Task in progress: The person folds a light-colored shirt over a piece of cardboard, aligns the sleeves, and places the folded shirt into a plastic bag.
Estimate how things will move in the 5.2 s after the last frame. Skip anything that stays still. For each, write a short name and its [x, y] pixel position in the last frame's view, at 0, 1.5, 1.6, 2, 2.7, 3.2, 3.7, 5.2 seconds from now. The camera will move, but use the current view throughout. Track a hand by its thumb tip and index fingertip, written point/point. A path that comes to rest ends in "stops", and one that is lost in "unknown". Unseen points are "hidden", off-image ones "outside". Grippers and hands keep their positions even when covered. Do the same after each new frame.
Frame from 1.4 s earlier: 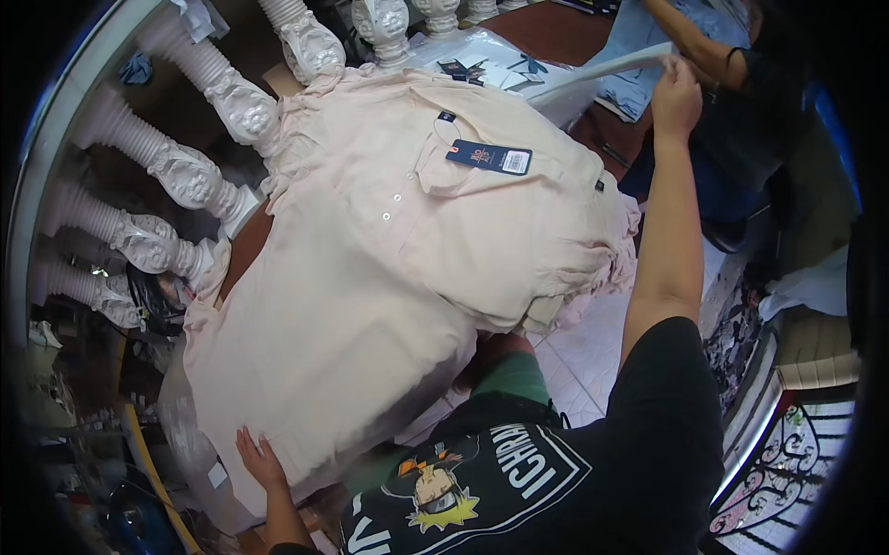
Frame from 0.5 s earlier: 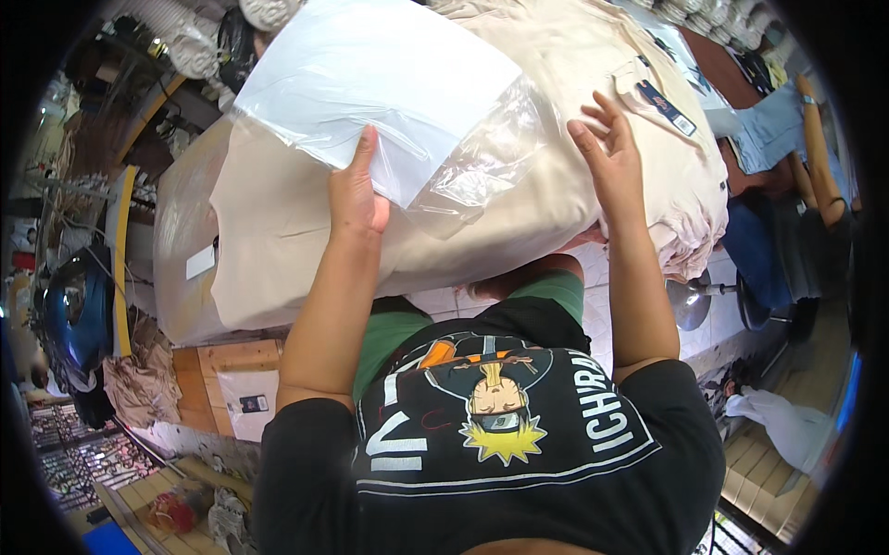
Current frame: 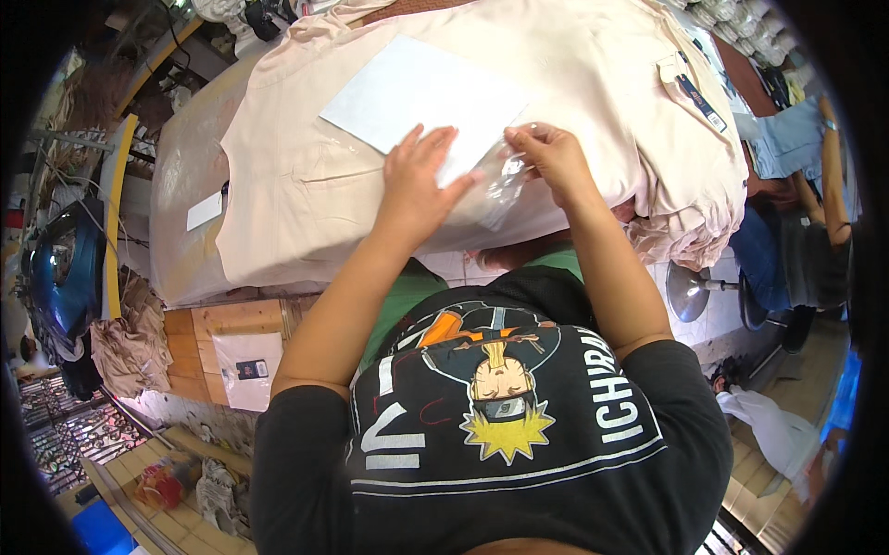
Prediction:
clear plastic bag: [469, 146] [464, 174] [464, 174] [479, 170] [469, 159] [476, 165] [486, 164] [497, 155]
left hand: [474, 183]/[445, 128] [469, 198]/[463, 155] [469, 200]/[462, 155] [467, 201]/[460, 156] [500, 213]/[487, 193] [499, 185]/[495, 168] [508, 168]/[499, 127] [547, 176]/[536, 115]
right hand: [506, 133]/[505, 137] [509, 215]/[509, 213] [512, 216]/[512, 213] [559, 216]/[552, 203] [499, 160]/[530, 190] [516, 186]/[524, 192] [557, 192]/[573, 207] [627, 157]/[626, 165]

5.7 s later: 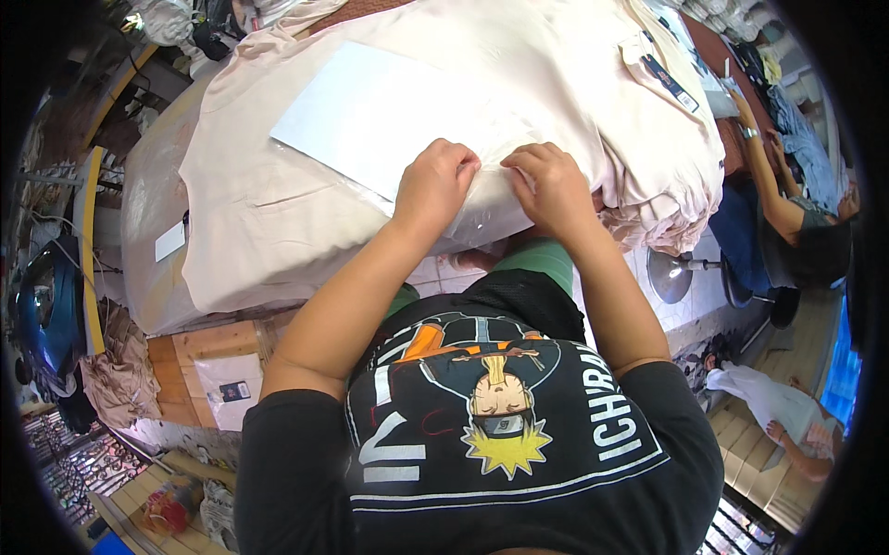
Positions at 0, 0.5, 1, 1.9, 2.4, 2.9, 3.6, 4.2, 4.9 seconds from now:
white and grey cardboard sheet: [382, 122] [382, 122] [410, 123] [436, 69] [402, 87] [402, 88] [407, 95] [301, 201] [331, 198]
clear plastic bag: [438, 160] [403, 155] [454, 133] [152, 218] [158, 192] [143, 176] [159, 175] [131, 221] [131, 221]
left hand: [479, 167]/[469, 159] [483, 117]/[479, 114] [305, 79]/[278, 83] [131, 288]/[134, 281] [140, 270]/[141, 258] [147, 202]/[141, 222] [176, 181]/[162, 175] [176, 235]/[213, 207] [185, 235]/[157, 219]
right hand: [515, 174]/[509, 164] [477, 126]/[480, 122] [514, 114]/[507, 110] [525, 73]/[516, 63] [472, 76]/[467, 76] [465, 72]/[461, 74] [467, 78]/[464, 79] [368, 152]/[333, 161] [364, 140]/[375, 127]

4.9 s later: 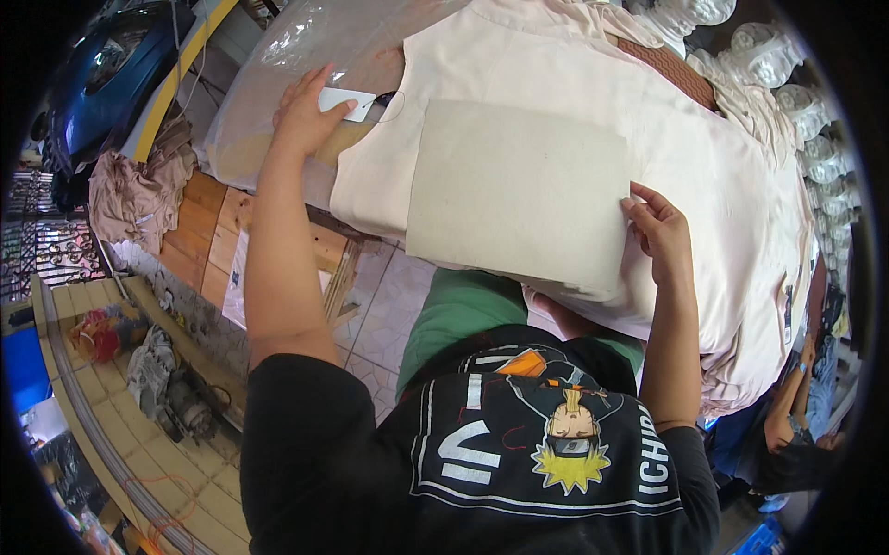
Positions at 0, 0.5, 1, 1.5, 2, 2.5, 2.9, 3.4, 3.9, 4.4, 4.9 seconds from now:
white and grey cardboard sheet: [520, 191] [527, 187] [526, 183] [527, 186] [514, 167] [490, 151] [484, 152] [480, 152] [488, 152] [492, 151] [482, 152]
white hang tag: [344, 104] [321, 111] [306, 117] [315, 97] stops
left hand: [346, 103]/[324, 63] [309, 126]/[303, 100] [282, 127]/[279, 111] [291, 91]/[286, 74] [386, 117]/[381, 104] [378, 116]/[372, 102] [379, 118]/[375, 103] [375, 117]/[375, 99] [411, 132]/[398, 112] [413, 129]/[384, 119] [365, 165]/[345, 159]
right hand: [625, 199]/[628, 188] [631, 189]/[628, 191] [630, 186]/[627, 188] [631, 189]/[625, 191] [632, 173]/[625, 174] [596, 168]/[597, 168] [590, 167]/[593, 167] [583, 172]/[589, 163] [581, 173]/[590, 163] [582, 171]/[592, 160] [579, 173]/[595, 156]

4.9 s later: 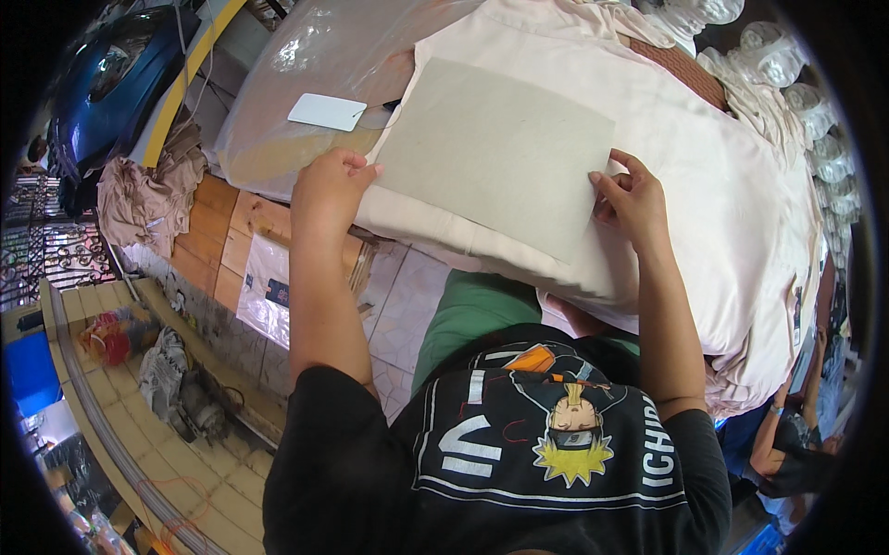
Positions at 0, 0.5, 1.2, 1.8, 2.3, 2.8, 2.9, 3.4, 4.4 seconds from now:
white and grey cardboard sheet: [496, 155] [494, 157] [497, 158] [502, 154] [495, 162] [495, 161] [497, 162] [497, 161] [630, 238]
pale pink long-sleeved shirt: [629, 146] [629, 146] [629, 146] [629, 146] [629, 146] [629, 146] [629, 146] [629, 146] [609, 196]
left hand: [379, 170]/[357, 165] [384, 175]/[365, 170] [380, 172]/[372, 163] [377, 166]/[369, 163] [382, 168]/[369, 161] [444, 160]/[427, 123] [443, 161]/[420, 124] unknown
right hand: [593, 175]/[608, 157] [594, 175]/[608, 156] [595, 175]/[610, 157] [603, 175]/[619, 156] [598, 182]/[614, 156] [596, 185]/[610, 155] [596, 185]/[609, 156] [594, 184]/[606, 155] [650, 330]/[664, 310]

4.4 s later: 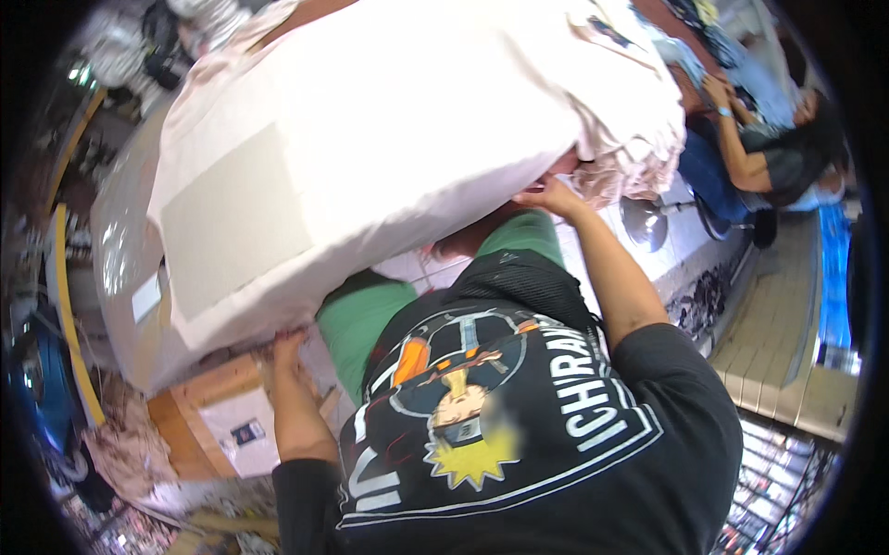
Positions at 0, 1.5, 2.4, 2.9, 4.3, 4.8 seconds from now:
pale pink long-sleeved shirt: [368, 146] [294, 187] [368, 112] [394, 97] [399, 98] [405, 85]
left hand: [304, 331]/[290, 316] [46, 266]/[71, 213] [192, 222]/[179, 203] [273, 152]/[266, 140] [487, 76]/[470, 63] [479, 56]/[471, 60]
right hand: [515, 201]/[521, 174] [607, 61]/[585, 58] [569, 71]/[567, 55] [540, 47]/[543, 41] [523, 73]/[506, 47] [521, 77]/[504, 50]

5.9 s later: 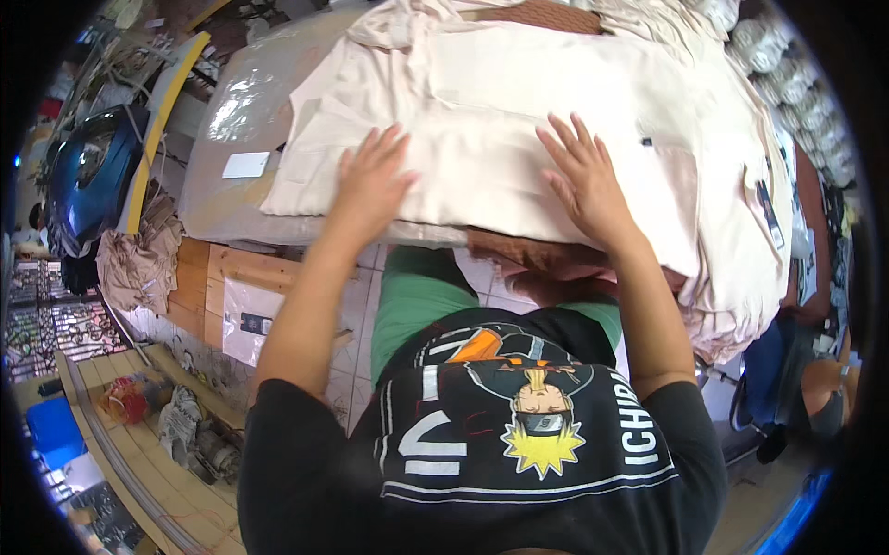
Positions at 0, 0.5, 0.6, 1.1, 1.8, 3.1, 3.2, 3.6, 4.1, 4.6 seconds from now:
pale pink long-sleeved shirt: [479, 132] [448, 124] [443, 119] [420, 112] [432, 115] [475, 129] [475, 128] [470, 133] [485, 120] [496, 130]
left hand: [357, 193]/[351, 179] [409, 144]/[390, 109] [411, 148]/[392, 113] [409, 150]/[388, 112] [316, 101]/[307, 85] [384, 81]/[376, 81] [401, 79]/[391, 81] [381, 81]/[371, 78] [407, 96]/[398, 69] [524, 144]/[523, 105]
right hand: [558, 157]/[554, 114] [453, 69]/[439, 39] [429, 60]/[412, 34] outside outside [551, 153]/[575, 156] [552, 151]/[571, 154] [559, 120]/[571, 113] [570, 150]/[574, 111] [572, 144]/[567, 126]

